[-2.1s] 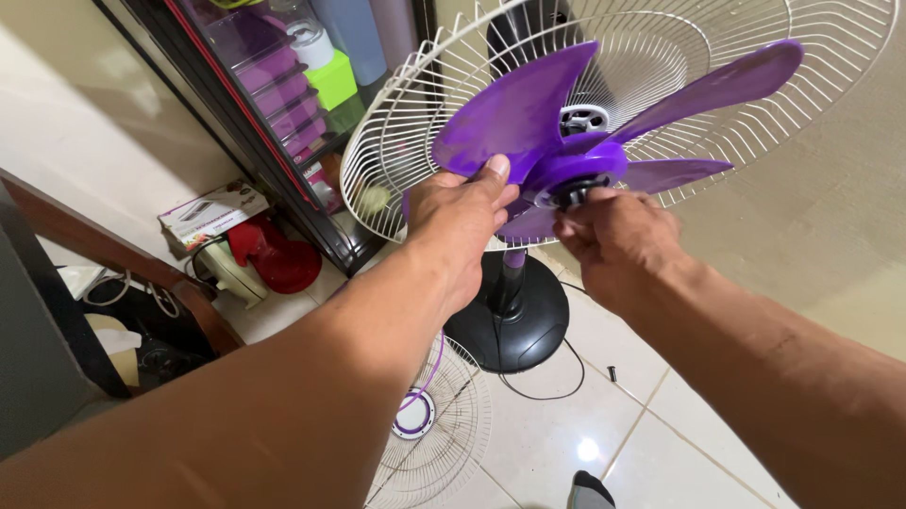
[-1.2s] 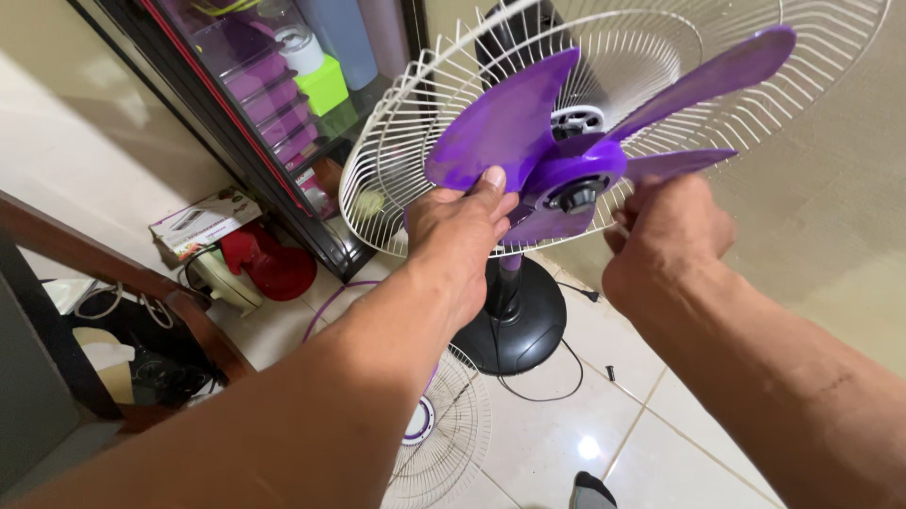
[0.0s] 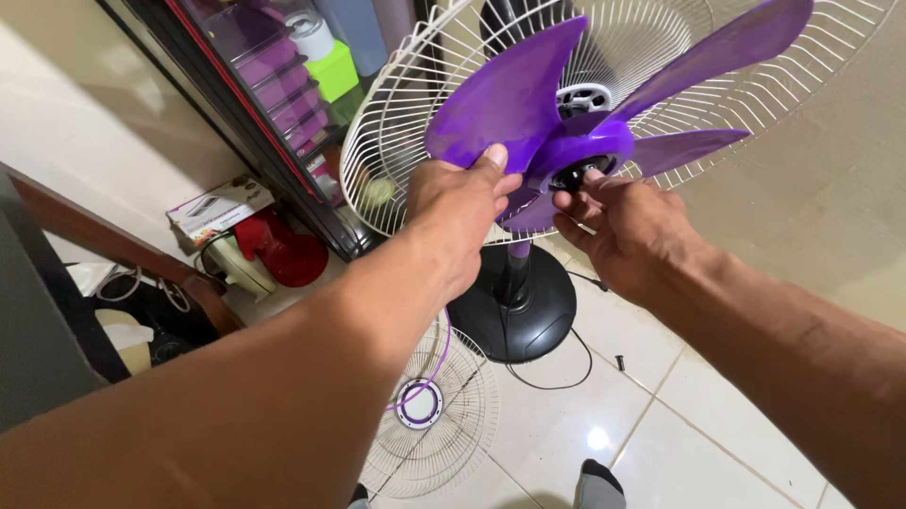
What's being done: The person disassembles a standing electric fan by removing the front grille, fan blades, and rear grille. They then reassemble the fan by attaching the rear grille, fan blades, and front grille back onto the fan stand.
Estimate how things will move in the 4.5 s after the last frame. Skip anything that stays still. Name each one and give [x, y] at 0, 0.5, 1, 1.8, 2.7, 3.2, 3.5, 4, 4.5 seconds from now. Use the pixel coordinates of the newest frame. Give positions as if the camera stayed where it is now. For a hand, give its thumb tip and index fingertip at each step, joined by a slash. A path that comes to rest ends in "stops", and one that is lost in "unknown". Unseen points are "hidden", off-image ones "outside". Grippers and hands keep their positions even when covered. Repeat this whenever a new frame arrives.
black blade cap nut: [578, 175] [583, 180] [573, 183] [584, 171] [580, 189] [589, 174] [591, 175] [576, 155] [576, 155]
purple fan blades: [578, 153] [584, 157] [574, 160] [585, 148] [583, 164] [588, 151] [591, 152] [599, 109] [599, 109]
left hand: [501, 149]/[502, 157] [501, 151]/[505, 154] [518, 157]/[515, 152] [528, 163]/[523, 166] [530, 163]/[520, 160] [534, 168]/[524, 183] [535, 170]/[526, 183] [441, 298]/[424, 228] [384, 373]/[363, 329]
right hand: [598, 182]/[590, 182] [614, 172]/[598, 185] [601, 180]/[582, 186] [603, 167]/[577, 176] [607, 188]/[594, 207] [606, 171]/[593, 182] [605, 167]/[589, 181] [563, 287]/[554, 307] [441, 332]/[471, 316]

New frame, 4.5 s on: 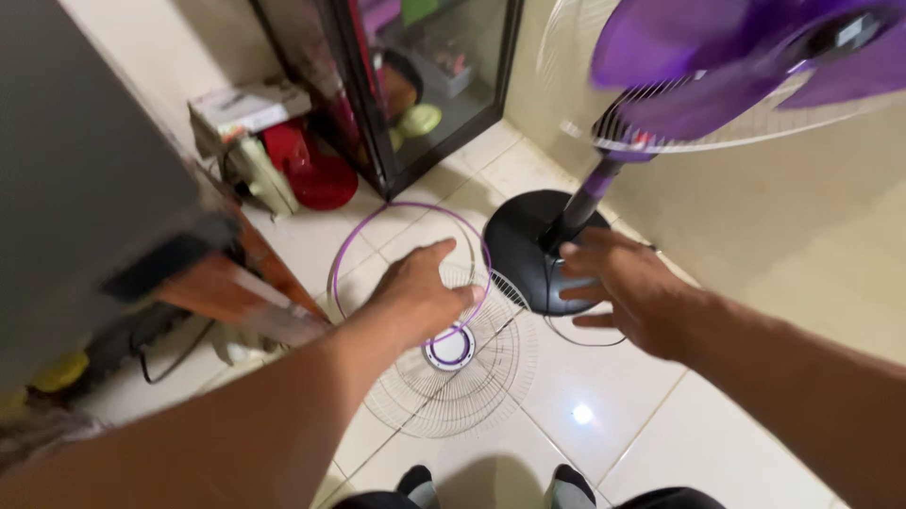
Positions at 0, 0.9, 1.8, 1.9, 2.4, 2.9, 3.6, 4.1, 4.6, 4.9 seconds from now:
purple grille rim ring: [412, 273] [437, 244] outside outside outside outside outside outside outside outside
left hand: [478, 292]/[446, 240] [425, 294]/[436, 278] unknown
right hand: [563, 247]/[583, 238] [569, 292]/[567, 290] unknown

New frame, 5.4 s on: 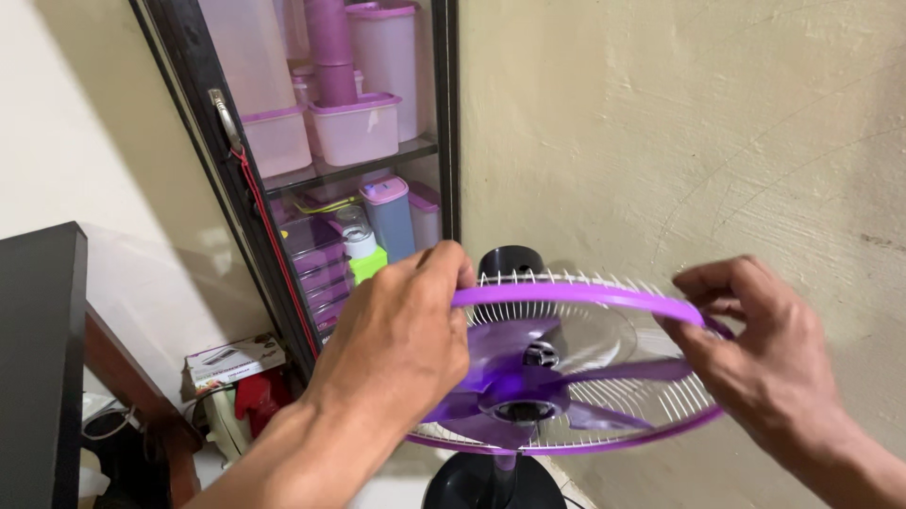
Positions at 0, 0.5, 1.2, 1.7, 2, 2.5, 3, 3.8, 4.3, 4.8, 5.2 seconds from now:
purple grille rim ring: [552, 368] [542, 359] [545, 318] stops
white front grille with purple badge: outside outside outside outside outside outside outside outside [537, 446] [552, 413] [540, 400]
left hand: [461, 307]/[463, 281] [365, 344]/[344, 307] outside/[289, 492] outside outside outside outside [343, 433]/[337, 457] [292, 374]/[321, 371] [342, 348]/[382, 336] [349, 350]/[382, 347]
right hand: [665, 310]/[685, 294] [698, 342]/[719, 350] outside outside outside outside outside outside outside/[796, 459] [757, 437]/[739, 364] [729, 408]/[738, 352]

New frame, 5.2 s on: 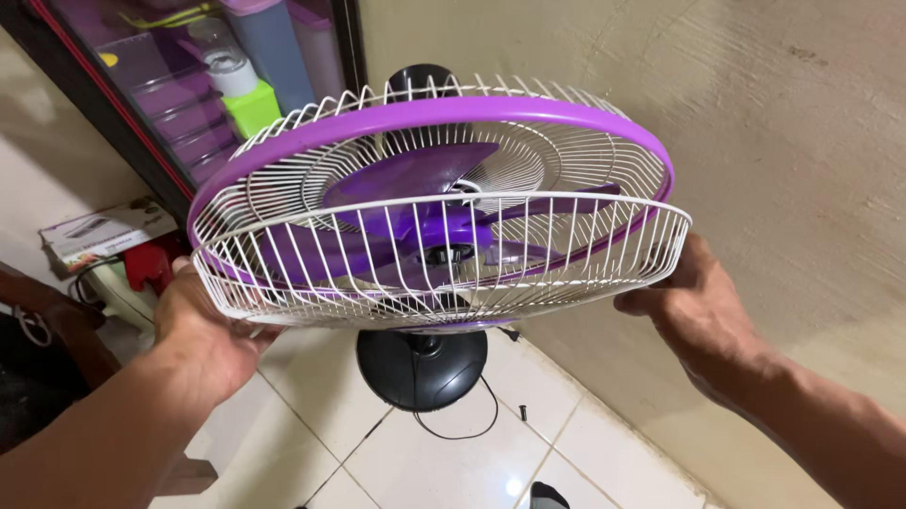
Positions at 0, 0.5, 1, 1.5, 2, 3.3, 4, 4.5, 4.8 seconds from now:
purple grille rim ring: [430, 201] [430, 201] [430, 201] [430, 201] [453, 205] [423, 195] [429, 213] [425, 214] [417, 199]
white front grille with purple badge: [442, 283] [443, 271] [444, 270] [446, 270] [448, 264] [431, 253] [436, 268] [428, 266] [412, 260]
left hand: [194, 266]/[241, 255] [217, 275]/[235, 258] [211, 266]/[239, 261] [152, 218]/[214, 227] [258, 147]/[251, 121] [364, 156]/[323, 100] [356, 221]/[266, 96] [295, 288]/[206, 116] [360, 333]/[189, 221]
right hand: [609, 291]/[627, 231] [618, 265]/[657, 192] [607, 251]/[642, 171] [604, 241]/[649, 182] [591, 228]/[635, 196] [554, 167]/[613, 112] [525, 234]/[636, 105] [564, 256]/[660, 131] [617, 287]/[682, 187]

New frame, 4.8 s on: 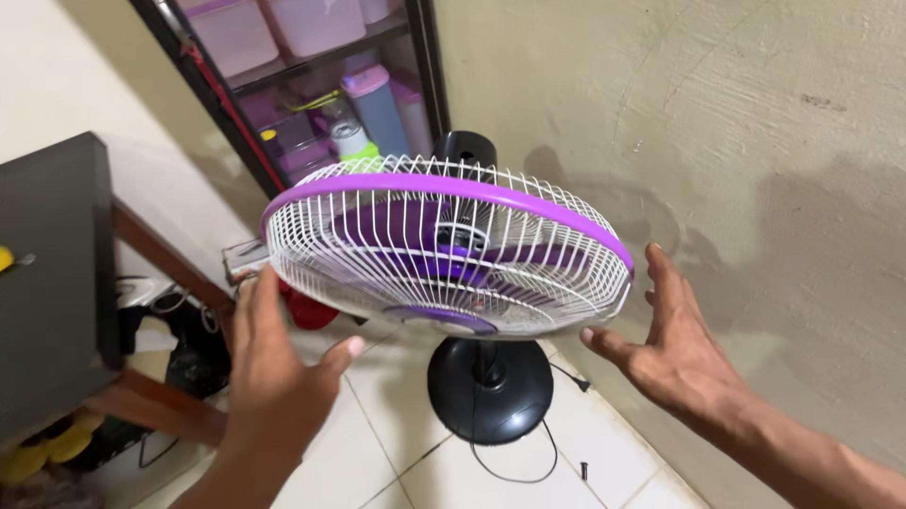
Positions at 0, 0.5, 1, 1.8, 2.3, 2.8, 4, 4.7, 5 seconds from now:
small black oscillation knob: [583, 471] [583, 471] [583, 471] [583, 471] [583, 471] [583, 471] [605, 479] [527, 159] [488, 181]
standing fan with white rear grille: [459, 238] [459, 238] [459, 238] [459, 238] [459, 238] [459, 238] [459, 238] [459, 238] [481, 287]
left hand: [354, 343]/[257, 258] [342, 490]/[241, 368] outside outside outside/[423, 453] [515, 473]/[495, 440] [514, 488]/[478, 426] [410, 164]/[399, 120] [440, 198]/[427, 166]
right hand: [575, 334]/[656, 251] [579, 478]/[660, 364] outside outside outside/[642, 473] [578, 487]/[578, 468] [606, 472]/[611, 459] [528, 145]/[536, 123] [497, 170]/[496, 160]

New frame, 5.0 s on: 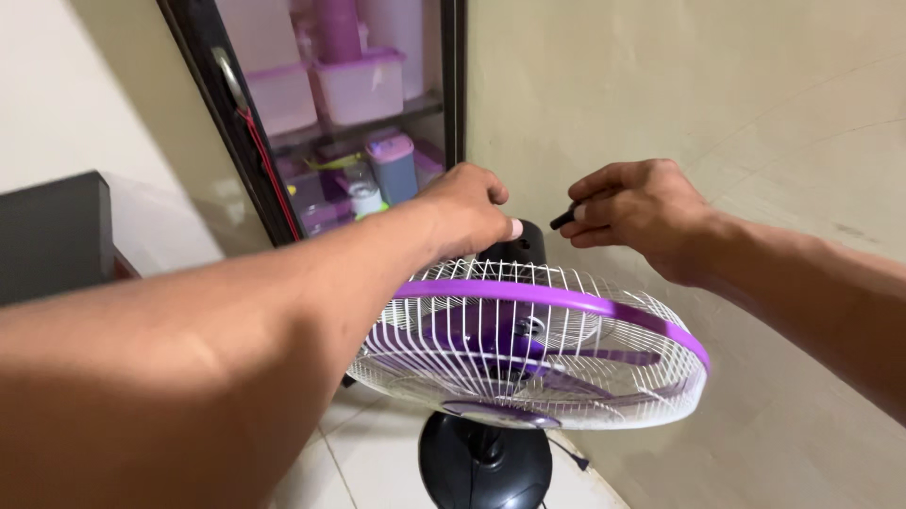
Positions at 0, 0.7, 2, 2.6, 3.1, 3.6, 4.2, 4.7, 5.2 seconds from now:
purple grille rim ring: [521, 344] [521, 344] [503, 306] [522, 337] stops
white front grille with purple badge: [507, 385] [507, 385] [492, 348] [516, 395] stops
small black oscillation knob: [563, 219] [524, 224] [504, 204] hidden hidden hidden hidden hidden hidden
standing fan with white rear grille: [520, 325] [520, 313] [502, 284] [535, 316] stops
left hand: [517, 230]/[500, 197] [504, 262]/[494, 263] [421, 226]/[409, 226] outside/[267, 422] unknown
right hand: [582, 208]/[574, 199] [528, 218]/[523, 217] [559, 173]/[569, 166] outside/[694, 459] unknown

